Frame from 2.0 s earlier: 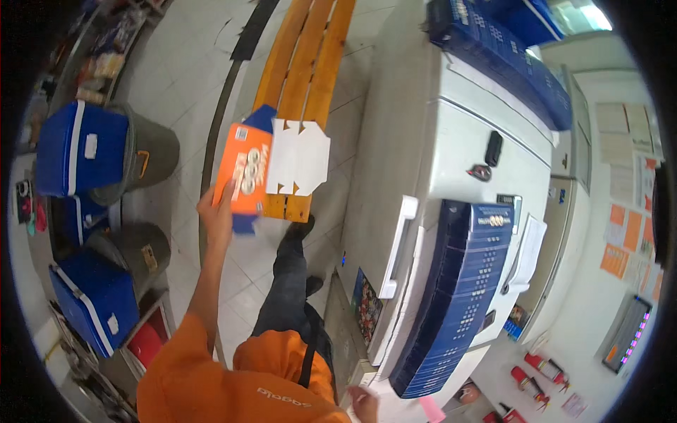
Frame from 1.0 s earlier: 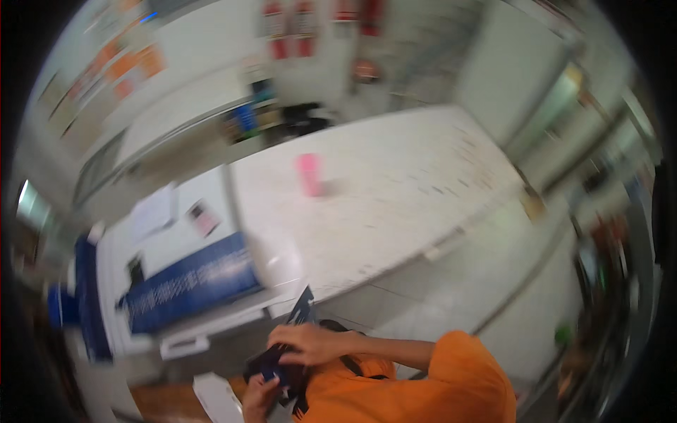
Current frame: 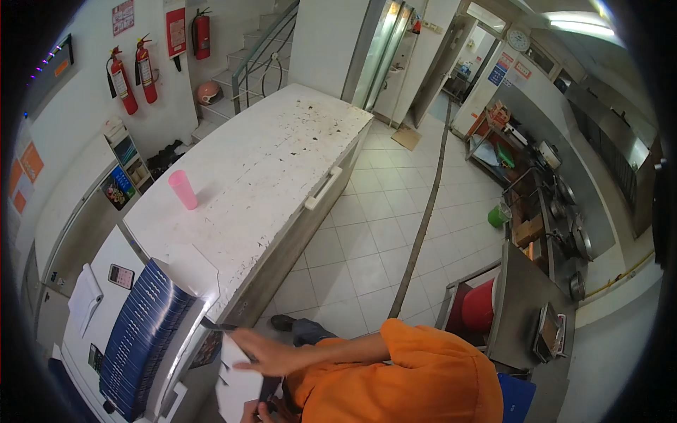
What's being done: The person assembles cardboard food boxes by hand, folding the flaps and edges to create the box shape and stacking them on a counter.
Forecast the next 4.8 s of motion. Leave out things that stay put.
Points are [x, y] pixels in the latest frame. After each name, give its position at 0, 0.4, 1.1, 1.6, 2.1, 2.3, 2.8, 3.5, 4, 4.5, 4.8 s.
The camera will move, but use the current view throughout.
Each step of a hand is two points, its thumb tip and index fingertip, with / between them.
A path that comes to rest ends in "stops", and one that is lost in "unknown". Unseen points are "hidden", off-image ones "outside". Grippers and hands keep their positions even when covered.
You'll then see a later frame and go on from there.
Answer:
blue and orange cardboard food box: [241, 381] [240, 370] [191, 314] [193, 331] [242, 351] [234, 367] [219, 369] [204, 316] [200, 304] [237, 356] [238, 356]
left hand: [259, 401]/[262, 402] [201, 365]/[189, 363] [191, 327]/[196, 318] [191, 350]/[197, 341] [252, 395]/[240, 383] [239, 395]/[225, 387] [204, 392]/[195, 389] [182, 301]/[179, 298] [180, 298]/[175, 296] [210, 364]/[194, 348] [217, 369]/[209, 365]
right hand: [241, 363]/[225, 340] [230, 343]/[213, 331] [209, 315]/[202, 307] [214, 344]/[212, 341] [237, 365]/[223, 353] [249, 393]/[236, 379] [260, 400]/[250, 394] [216, 294]/[219, 301] [233, 275]/[218, 265] [250, 336]/[227, 332] [245, 315]/[240, 319]

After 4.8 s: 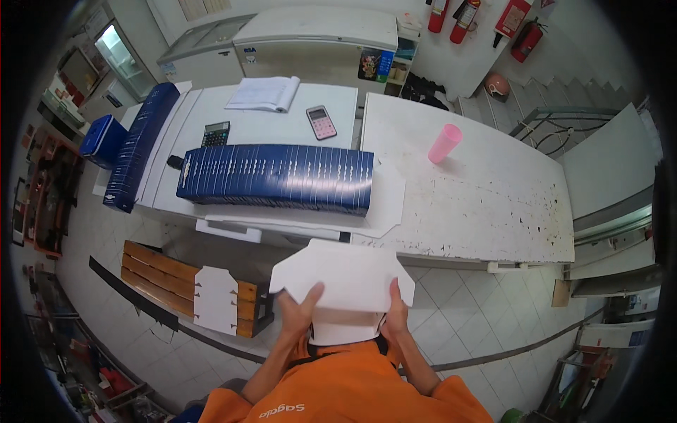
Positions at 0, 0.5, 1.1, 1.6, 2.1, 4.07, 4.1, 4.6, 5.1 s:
blue and orange cardboard food box: [344, 296] [412, 218] [373, 188] [369, 191] [372, 192] hidden hidden hidden hidden
blue and orange cardboard food box: [216, 299] [216, 299] [216, 299] [216, 299] [216, 299] [211, 297] [210, 299] [201, 314] [193, 321]
left hand: [321, 288]/[317, 274] [391, 169]/[387, 168] [365, 156]/[350, 161] [367, 156]/[353, 162] [367, 155]/[355, 160] [224, 270]/[213, 285] [224, 274]/[213, 287] [212, 311]/[214, 311] [198, 333]/[200, 334]
right hand: [389, 283]/[376, 275] [404, 271]/[400, 267] [370, 222]/[359, 212] [360, 231]/[351, 215] [379, 181]/[378, 178] [414, 313]/[421, 326] [414, 313]/[421, 326] [411, 297]/[420, 306] [377, 264]/[380, 263]

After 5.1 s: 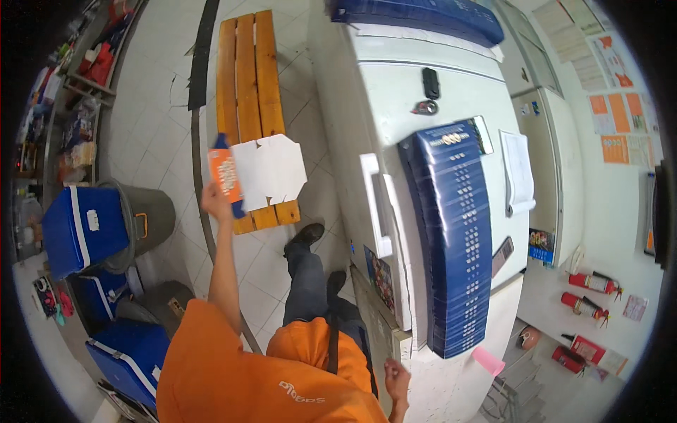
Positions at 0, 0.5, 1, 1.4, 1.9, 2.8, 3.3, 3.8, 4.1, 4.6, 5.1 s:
blue and orange cardboard food box: [225, 176] [402, 391] outside outside outside outside outside outside outside outside outside
left hand: [212, 183]/[211, 182] [230, 319]/[244, 301] [352, 394]/[362, 387] [344, 380]/[344, 369] [352, 399]/[354, 389] [403, 409]/[411, 396] [393, 401]/[391, 396] [388, 410]/[387, 403] [394, 412]/[394, 403] [386, 404]/[380, 406] [366, 407]/[380, 395]
right hand: [389, 363]/[389, 361] [434, 356]/[442, 317] [417, 421]/[423, 422] [361, 422]/[370, 417] outside outside outside outside outside outside [365, 417]/[379, 413]

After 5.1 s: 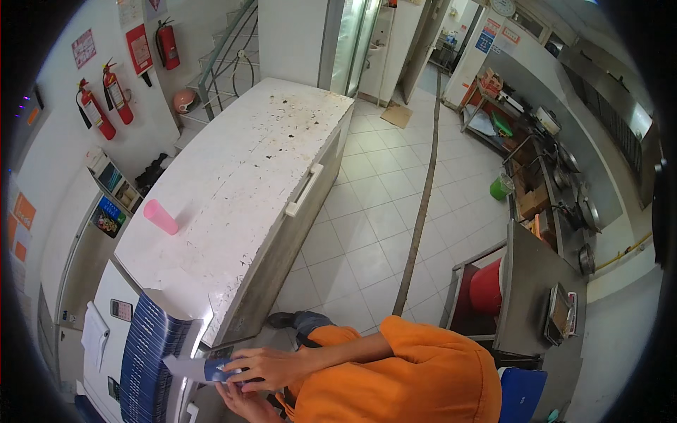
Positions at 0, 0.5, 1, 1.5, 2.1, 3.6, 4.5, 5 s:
blue and orange cardboard food box: [220, 371] [240, 350] [244, 374] [235, 389] [300, 387] [188, 304] [175, 301] [177, 301]
left hand: [244, 384]/[230, 376] [239, 384]/[233, 371] [220, 386]/[215, 377] [231, 374]/[236, 362] [240, 364]/[246, 352] [166, 306]/[166, 306] [150, 291]/[151, 299] [150, 291]/[151, 299]
right hand: [247, 388]/[233, 379] [239, 366]/[221, 349] [261, 390]/[246, 383] [255, 386]/[243, 383] [264, 362]/[268, 361] [206, 268]/[202, 253] [207, 319]/[190, 323] [176, 286]/[173, 285]

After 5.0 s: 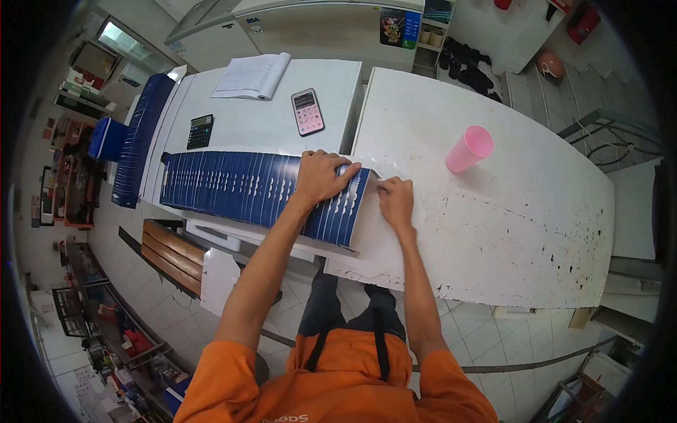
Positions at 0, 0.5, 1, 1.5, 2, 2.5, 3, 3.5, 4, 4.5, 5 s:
blue and orange cardboard food box: [219, 281] [219, 281] [219, 281] [215, 286] [193, 291] [203, 314] [358, 412] outside [377, 390] [379, 415] [355, 367]
left hand: [358, 167]/[347, 166] [365, 168]/[351, 168] [250, 175]/[247, 169] [231, 257]/[221, 267] [191, 297]/[197, 298] [205, 326]/[181, 307] [315, 370]/[329, 356] [369, 376]/[373, 360] [342, 381]/[359, 374] [361, 338]/[370, 340] [342, 329]/[349, 337]
right hand: [380, 190]/[379, 184] [377, 157]/[368, 148] [450, 244]/[434, 248] [401, 351]/[400, 370] [342, 321]/[349, 322] [235, 308]/[236, 297] [353, 411]/[360, 400] [390, 404]/[394, 397] [410, 364]/[426, 339] [379, 406]/[397, 397] [344, 356]/[355, 349]

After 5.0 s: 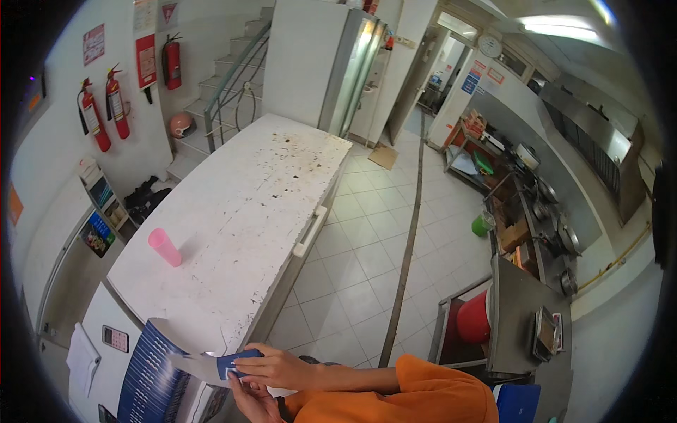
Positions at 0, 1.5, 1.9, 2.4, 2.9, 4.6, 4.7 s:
blue and orange cardboard food box: [227, 367] [221, 361] [246, 356] [197, 319] [216, 335] [172, 329] [173, 330]
left hand: [232, 376]/[241, 373] [206, 358]/[211, 345] [206, 349]/[210, 337] [183, 363]/[184, 365] [206, 344]/[193, 333] [152, 319]/[155, 332] [152, 318]/[154, 332]
right hand: [251, 380]/[243, 370] [234, 313]/[234, 318] [230, 329]/[229, 332] [236, 318]/[218, 313] [228, 314]/[209, 310] [179, 312]/[170, 308] [178, 314]/[173, 312]

